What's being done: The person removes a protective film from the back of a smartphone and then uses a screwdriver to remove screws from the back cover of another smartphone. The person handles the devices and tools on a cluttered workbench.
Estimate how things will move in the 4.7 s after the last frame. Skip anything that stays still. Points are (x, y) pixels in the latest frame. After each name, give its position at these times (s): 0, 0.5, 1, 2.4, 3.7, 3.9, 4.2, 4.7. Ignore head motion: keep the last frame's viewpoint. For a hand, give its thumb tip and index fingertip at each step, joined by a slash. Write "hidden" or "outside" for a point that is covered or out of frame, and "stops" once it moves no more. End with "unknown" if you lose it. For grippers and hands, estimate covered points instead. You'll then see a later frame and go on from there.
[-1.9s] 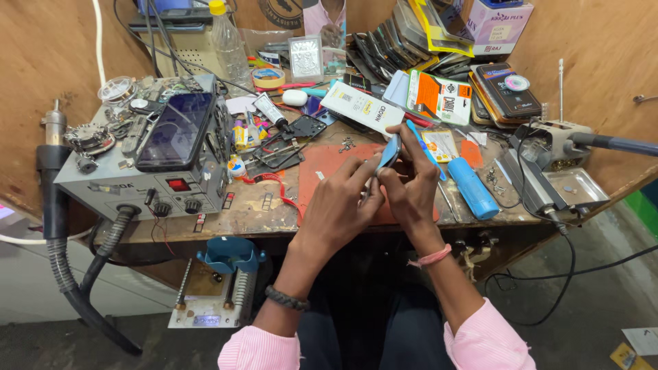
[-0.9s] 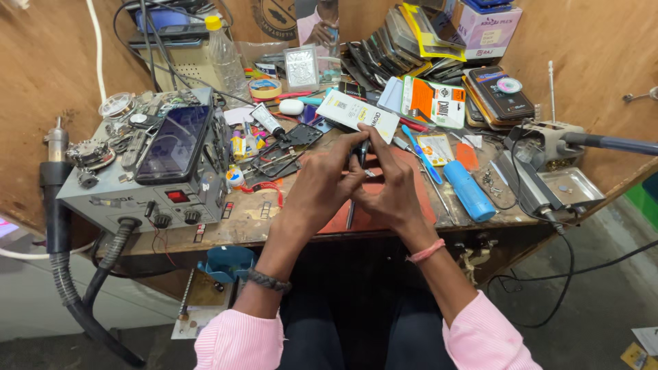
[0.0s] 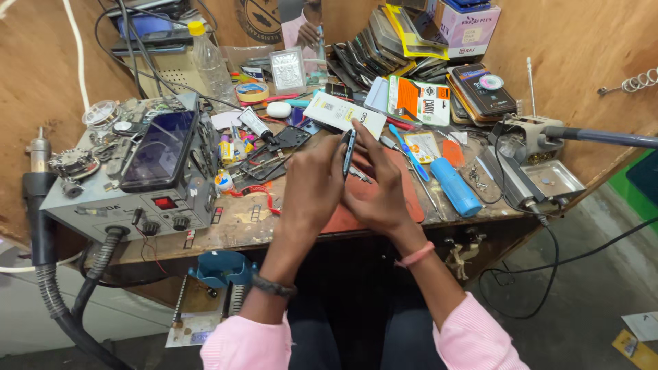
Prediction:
smartphone body: (349, 157) (367, 183) (372, 177) (370, 163) (373, 161) (373, 156) (371, 158) (359, 176)
light blue phone back cover: (347, 156) (365, 175) (363, 162) (367, 149) hidden hidden hidden (332, 200)
left hand: (343, 145)/(344, 135) (366, 204)/(370, 189) (368, 189)/(363, 171) (360, 163)/(355, 165) (370, 153)/(369, 126) (366, 150)/(364, 128) (362, 141)/(354, 130) (346, 127)/(345, 130)
right hand: (333, 185)/(357, 121) (375, 155)/(355, 153) (382, 143)/(354, 147) (381, 155)/(344, 145) (380, 158)/(353, 155) (378, 159)/(352, 166) (380, 160)/(352, 166) (380, 158)/(351, 155)

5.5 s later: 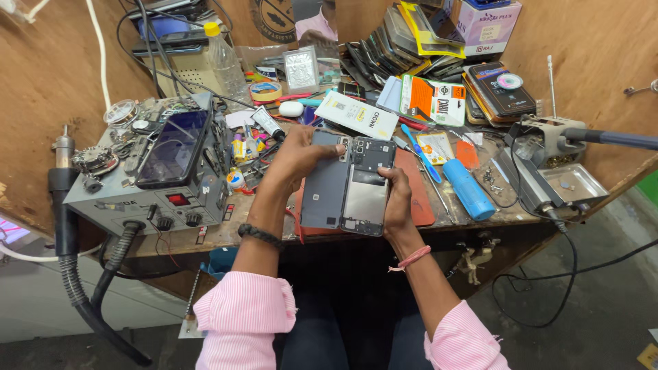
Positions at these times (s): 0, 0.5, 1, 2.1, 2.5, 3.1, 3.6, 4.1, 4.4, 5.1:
smartphone body: (367, 186) (387, 182) (386, 180) (376, 185) (370, 190) (374, 180) (368, 184) (364, 184) (394, 162) (350, 201)
light blue phone back cover: (325, 181) (305, 173) (279, 140) (274, 157) stops
left hand: (342, 151)/(340, 148) (310, 137)/(315, 132) (246, 112)/(246, 100) (347, 167)/(349, 158) (345, 177)/(351, 167) (360, 187)/(364, 182) (359, 197)/(360, 185) (354, 194)/(360, 185) (352, 225)/(354, 209) (295, 205)/(294, 192)
right hand: (386, 168)/(367, 170) (407, 168)/(379, 155) (407, 166)/(380, 149) (404, 162)/(373, 155) (397, 164)/(372, 162) (401, 155)/(369, 151) (395, 160)/(366, 154) (378, 161)/(374, 161) (376, 177)/(398, 134) (360, 195)/(360, 178)

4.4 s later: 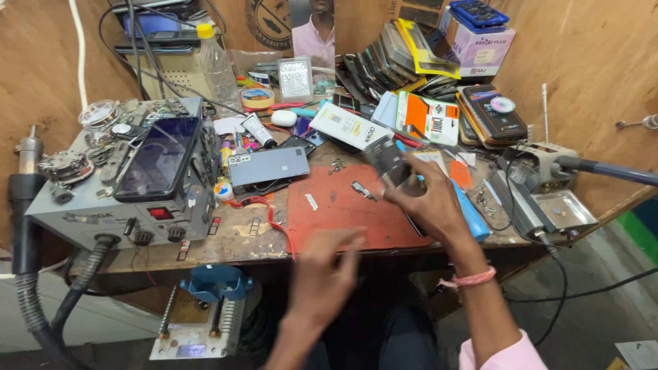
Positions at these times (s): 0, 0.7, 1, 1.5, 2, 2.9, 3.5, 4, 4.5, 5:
smartphone body: (399, 180) (351, 218) (357, 217) (355, 217) (348, 220) stops
gray precision screwdriver: hidden (400, 162) (398, 158) (433, 133) (378, 181) (349, 180) (343, 187) (427, 179) (420, 177) (348, 180)
left hand: (358, 245)/(359, 227) (295, 220)/(294, 207) (321, 223)/(320, 189) (340, 238)/(339, 203) (340, 239)/(324, 187) (339, 241)/(321, 184) (329, 213)/(324, 189) (356, 177)/(359, 174) (330, 170)/(335, 169) (303, 201)/(313, 193)
right hand: (380, 194)/(404, 152) (362, 212)/(362, 194) (395, 157)/(401, 153) (426, 139)/(446, 117) (372, 189)/(391, 157) (341, 188)/(356, 158) (340, 189)/(353, 167) (419, 177)/(457, 167) (408, 177)/(445, 160) (342, 187)/(362, 150)

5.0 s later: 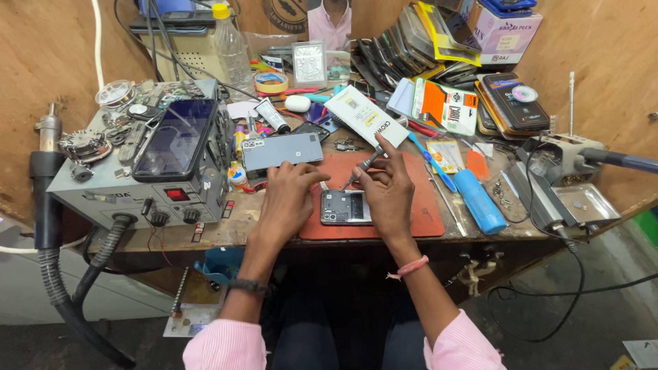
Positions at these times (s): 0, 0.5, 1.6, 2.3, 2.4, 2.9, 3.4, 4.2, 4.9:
gray precision screwdriver: (365, 165) (363, 167) (364, 169) (352, 165) (347, 172) (350, 171) (358, 167) (368, 172) (383, 163)
left hand: (316, 185)/(327, 178) (306, 180)/(305, 175) (347, 211)/(342, 193) (346, 211)/(341, 193) (346, 211)/(341, 193) (347, 212)/(342, 194) (346, 211)/(341, 193) (344, 193)/(342, 190) (327, 171)/(322, 170)
right hand: (358, 172)/(379, 135) (353, 174)/(373, 139) (351, 176)/(369, 143) (338, 168)/(343, 138) (340, 174)/(340, 143) (351, 169)/(348, 135) (352, 175)/(350, 137) (375, 176)/(367, 164) (372, 172)/(402, 136)

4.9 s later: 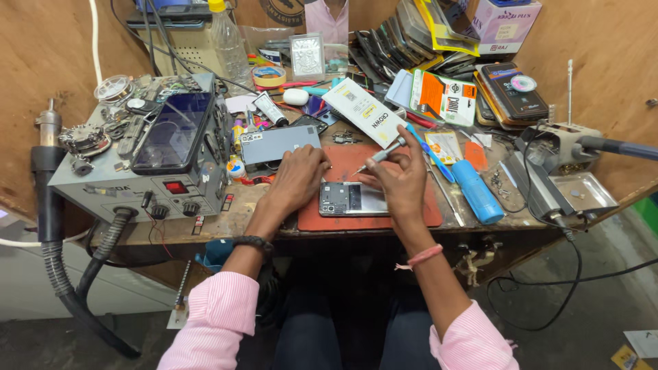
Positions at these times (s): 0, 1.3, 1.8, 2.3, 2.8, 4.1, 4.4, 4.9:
gray precision screwdriver: (381, 155) (363, 171) (348, 183) (351, 183) (348, 182) (355, 177) (354, 177) (372, 161)
left hand: (325, 164)/(321, 163) (339, 209)/(340, 194) (340, 210)/(340, 194) (342, 210)/(341, 195) (342, 211)/(342, 194) (342, 211)/(341, 194) (342, 209)/(342, 194) (344, 207)/(340, 186)
right hand: (370, 164)/(401, 128) (348, 181)/(364, 141) (345, 188)/(339, 152) (354, 185)/(348, 147) (351, 185)/(343, 146) (356, 185)/(351, 150) (356, 184)/(350, 150) (362, 174)/(378, 129)

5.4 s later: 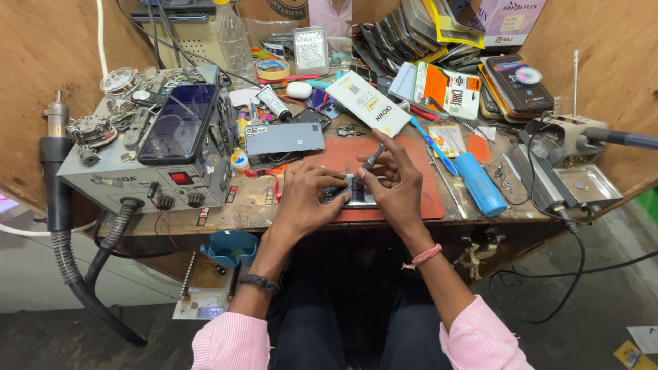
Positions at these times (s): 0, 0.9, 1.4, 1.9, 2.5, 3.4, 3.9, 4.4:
gray precision screwdriver: (371, 160) (399, 153) (389, 156) (347, 165) (334, 173) (319, 178) (322, 178) (325, 178)
left hand: (348, 197)/(344, 185) (334, 164)/(331, 162) (308, 171)/(314, 161) (313, 189)/(315, 185) stops
right hand: (359, 173)/(375, 131) (382, 158)/(418, 124) (374, 163)/(404, 127) (333, 174)/(352, 133) (322, 184)/(331, 145) (322, 178)/(305, 141) (330, 177)/(313, 140) (337, 180)/(318, 140)

